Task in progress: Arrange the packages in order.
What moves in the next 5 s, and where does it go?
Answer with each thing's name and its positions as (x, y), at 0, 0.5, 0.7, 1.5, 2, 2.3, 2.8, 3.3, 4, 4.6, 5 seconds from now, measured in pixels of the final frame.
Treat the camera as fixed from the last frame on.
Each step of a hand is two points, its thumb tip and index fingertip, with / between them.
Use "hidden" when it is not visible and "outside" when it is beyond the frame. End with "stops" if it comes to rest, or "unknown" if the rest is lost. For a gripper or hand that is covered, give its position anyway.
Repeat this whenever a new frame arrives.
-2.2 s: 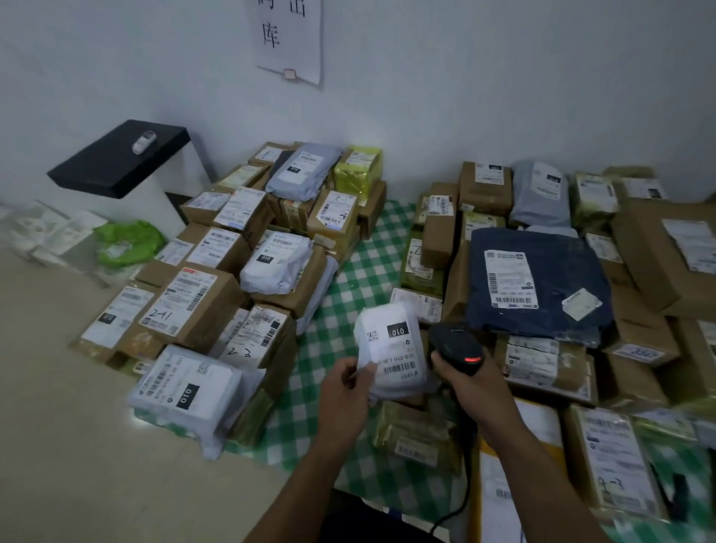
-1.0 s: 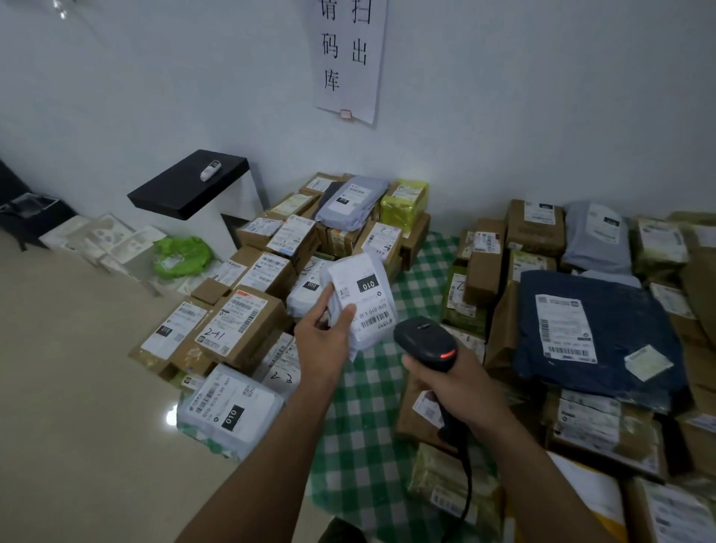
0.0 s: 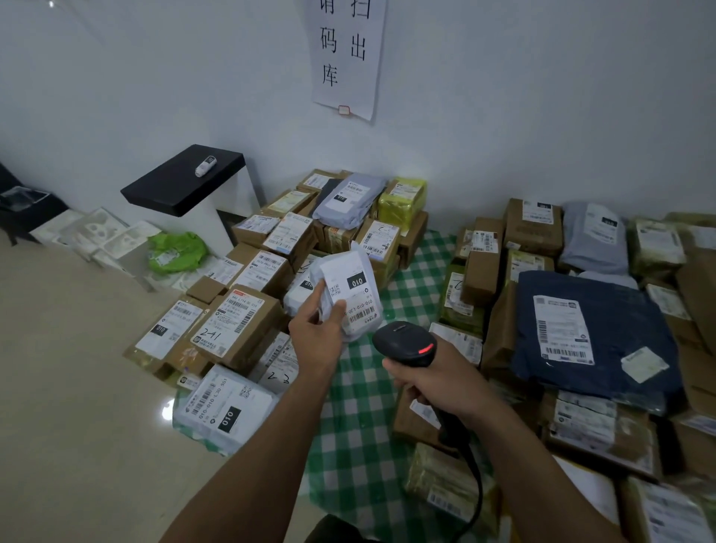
black barcode scanner: (405, 345) (419, 371) (416, 379) (438, 379) (473, 387) (475, 382) (460, 364) (439, 364) (441, 366) (454, 373) (451, 373)
small white poly mailer: (350, 293) (370, 417) (358, 433) (324, 435) (346, 444) stops
flat brown cardboard box: (418, 418) (418, 418) (418, 418) (418, 418) (436, 397) (432, 386) (410, 339) (387, 309) (384, 309) (397, 358) (383, 360)
left hand: (342, 301)/(323, 276) (356, 409)/(351, 385) (346, 424)/(348, 402) (391, 427)/(383, 415) (414, 416)/(402, 404) (415, 406)/(394, 390) (372, 355)/(361, 326) (358, 302)/(355, 273) (360, 303)/(357, 279) (384, 364)/(377, 347) (366, 370)/(360, 358)
right hand: (383, 358)/(387, 338) (396, 382)/(406, 365) (395, 394)/(403, 371) (415, 389)/(423, 374) (448, 396)/(458, 380) (452, 389)/(461, 378) (433, 374)/(451, 347) (419, 384)/(422, 369) (420, 382)/(428, 373) (432, 384)/(440, 360) (431, 384)/(439, 362)

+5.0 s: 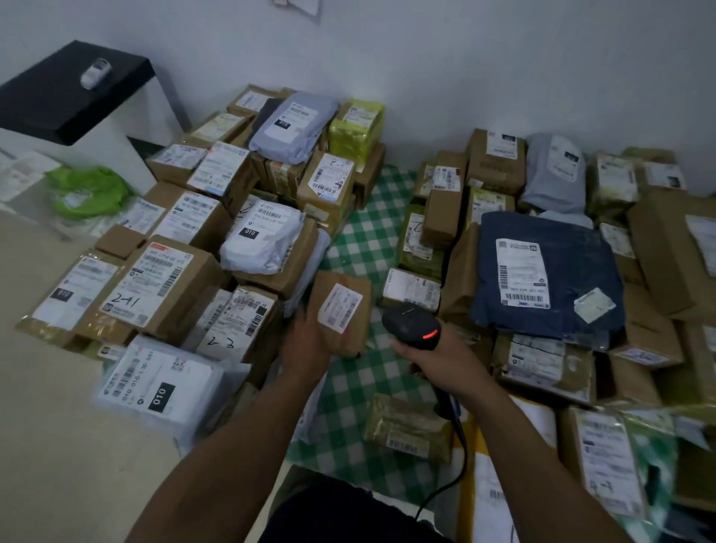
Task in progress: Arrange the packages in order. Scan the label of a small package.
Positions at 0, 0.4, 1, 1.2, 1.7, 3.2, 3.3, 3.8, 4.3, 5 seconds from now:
black barcode scanner: (412, 327) (419, 333) (450, 353) (463, 366) (467, 369) (404, 324) (401, 325) (393, 326) (395, 348) (389, 359)
yellowish tape-wrapped box: (408, 429) (408, 429) (411, 430) (414, 431) (385, 403) (334, 268) (331, 268) (330, 274) (319, 359) (287, 386)
left hand: (321, 323)/(314, 310) (339, 350)/(335, 337) (394, 429)/(393, 382) (401, 454)/(395, 394) (370, 410)/(371, 391) (321, 308)/(322, 274) (316, 308)/(319, 273) (311, 309)/(315, 278) (327, 391)/(303, 357) (322, 414)/(300, 369)
right hand: (390, 340)/(399, 316) (399, 345)/(407, 328) (427, 364)/(435, 344) (440, 377)/(448, 355) (441, 375)/(453, 354) (381, 341)/(380, 322) (378, 343)/(377, 322) (369, 348)/(370, 322) (370, 363)/(374, 337) (367, 378)/(370, 349)

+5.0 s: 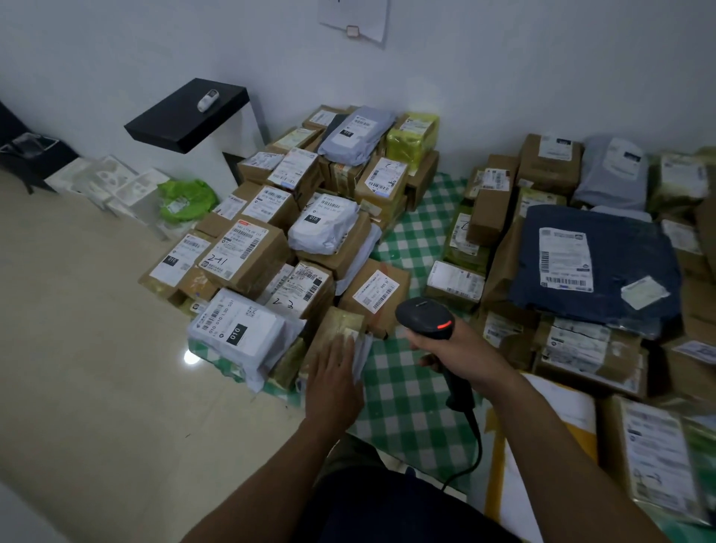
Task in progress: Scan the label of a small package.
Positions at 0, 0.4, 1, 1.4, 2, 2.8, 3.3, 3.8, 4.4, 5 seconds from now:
black barcode scanner: (425, 319) (465, 287) (498, 272) (495, 272) (491, 268) (471, 255) (471, 254) (457, 259) (456, 257) (500, 211)
yellowish tape-wrapped box: (335, 339) (340, 312) stops
small box covered by white label: (455, 283) (455, 283) (459, 278) (452, 296) (441, 282) (435, 255) (435, 254) (398, 269) (386, 273) (369, 280)
left hand: (363, 375)/(347, 333) (392, 331)/(390, 298) (444, 276)/(447, 249) (444, 306)/(434, 278) (445, 289)/(419, 256) (435, 272)/(409, 228) (435, 270)/(413, 228) (398, 274)/(384, 246) (396, 278)/(391, 256) (443, 242)/(436, 223)
right hand: (404, 331)/(408, 312) (442, 295)/(450, 281) (471, 273)/(487, 270) (472, 277)/(484, 272) (466, 270)/(487, 261) (449, 260)/(457, 252) (449, 258)/(456, 251) (436, 264)/(445, 252) (434, 261)/(443, 251) (480, 211)/(489, 205)

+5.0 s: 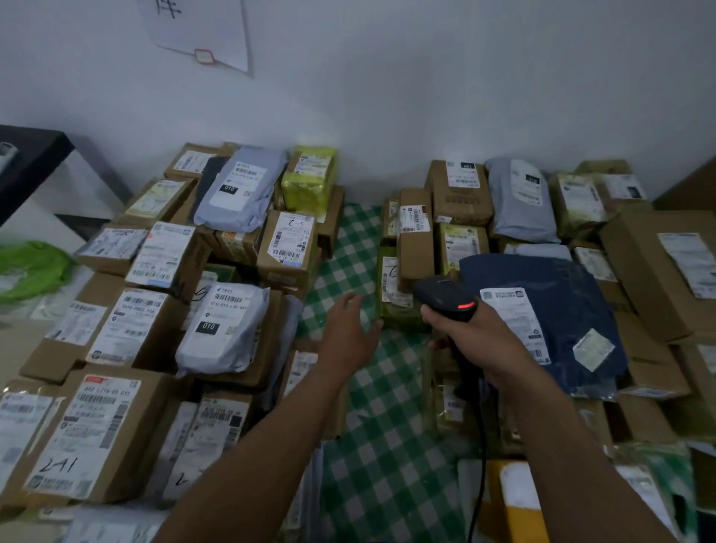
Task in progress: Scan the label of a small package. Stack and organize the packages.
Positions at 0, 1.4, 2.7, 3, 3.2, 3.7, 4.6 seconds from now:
black barcode scanner: (445, 299) (424, 300) (413, 324) (412, 324) (414, 323) (436, 313) (431, 312)
long narrow cardboard box: (415, 236) (364, 266) (352, 263) (352, 264) (349, 262) (348, 273) (329, 285)
left hand: (381, 321)/(366, 295) (385, 327)/(344, 277) (323, 278)/(328, 242) (323, 279)/(326, 243) (321, 279)/(323, 243) (346, 291)/(332, 272) (336, 321)/(331, 301)
right hand: (423, 305)/(429, 289) (402, 310)/(416, 289) (390, 341)/(403, 310) (389, 343)/(399, 312) (392, 344)/(400, 316) (412, 328)/(424, 308) (411, 323)/(420, 307)

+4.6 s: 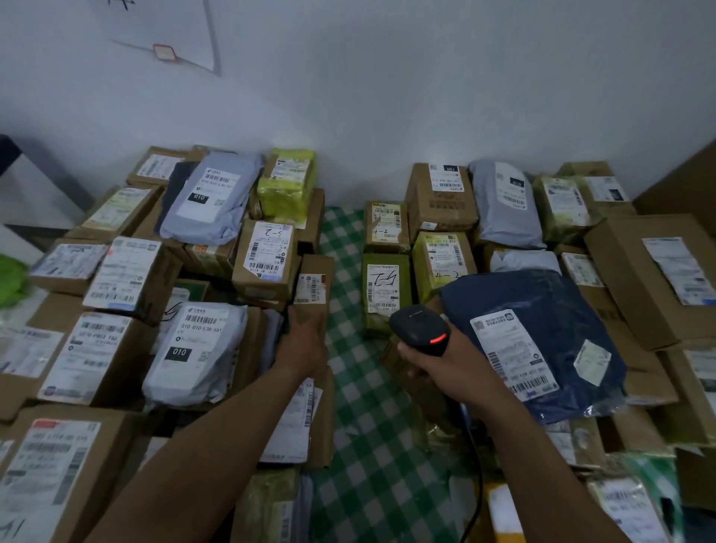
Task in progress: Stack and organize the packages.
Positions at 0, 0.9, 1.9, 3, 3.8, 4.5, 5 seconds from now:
black barcode scanner: (420, 330) (446, 329) (453, 321) (440, 360) (414, 379) (442, 425) (443, 448)
long narrow cardboard box: (311, 298) (307, 319) stops
green taped box with handwritten mark: (386, 291) (386, 291) (377, 290) (343, 342) (332, 319) (385, 513) outside
left hand: (319, 336)/(314, 314) (411, 353)/(427, 344) (377, 319)/(349, 300) (354, 342)/(309, 304) (340, 336)/(299, 294) (383, 476)/(344, 416) (365, 512)/(356, 465)
right hand: (399, 344)/(408, 325) (417, 340)/(430, 323) (427, 330)/(438, 323) (407, 380)/(427, 345) (385, 399)/(391, 373) (411, 442)/(421, 413) (415, 466)/(425, 440)

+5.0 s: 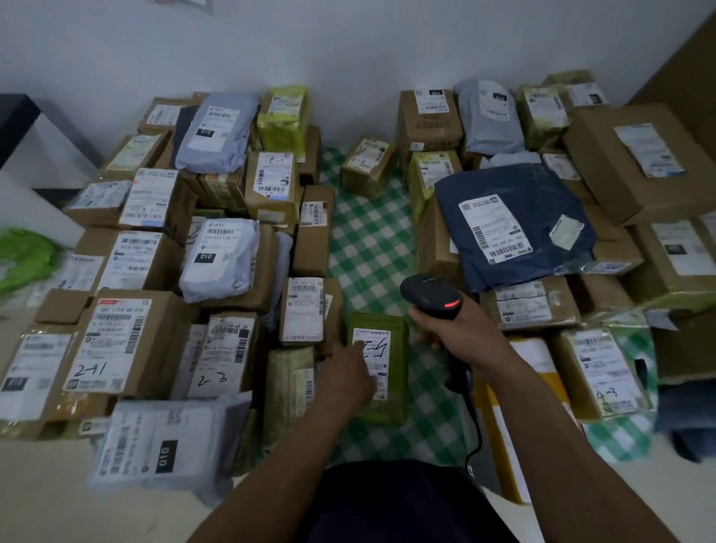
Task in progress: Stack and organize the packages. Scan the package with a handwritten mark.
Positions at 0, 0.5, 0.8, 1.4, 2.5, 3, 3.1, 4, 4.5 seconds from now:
black barcode scanner: (432, 297) (441, 298) (455, 287) (529, 259) (489, 253) (417, 228) (415, 227) (366, 188) (317, 207)
green taped box with handwritten mark: (376, 366) (380, 398) (378, 378) stops
dark blue poly mailer: (514, 224) (514, 224) (514, 224) (510, 222) (432, 188) (362, 139) (357, 140) (254, 123) (163, 207)
left hand: (375, 375)/(365, 344) (390, 394)/(381, 333) (386, 356)/(380, 323) (470, 233)/(458, 237) (393, 199)/(379, 180) (328, 154)/(299, 123) (324, 156)/(296, 124) (226, 148)/(172, 119) (173, 236)/(123, 217)
right hand: (409, 310)/(417, 296) (419, 311)/(427, 295) (431, 300)/(440, 284) (500, 267)/(505, 263) (462, 265)/(469, 254) (394, 247)/(403, 227) (391, 246)/(399, 225) (343, 207)/(349, 188) (297, 228)/(303, 203)

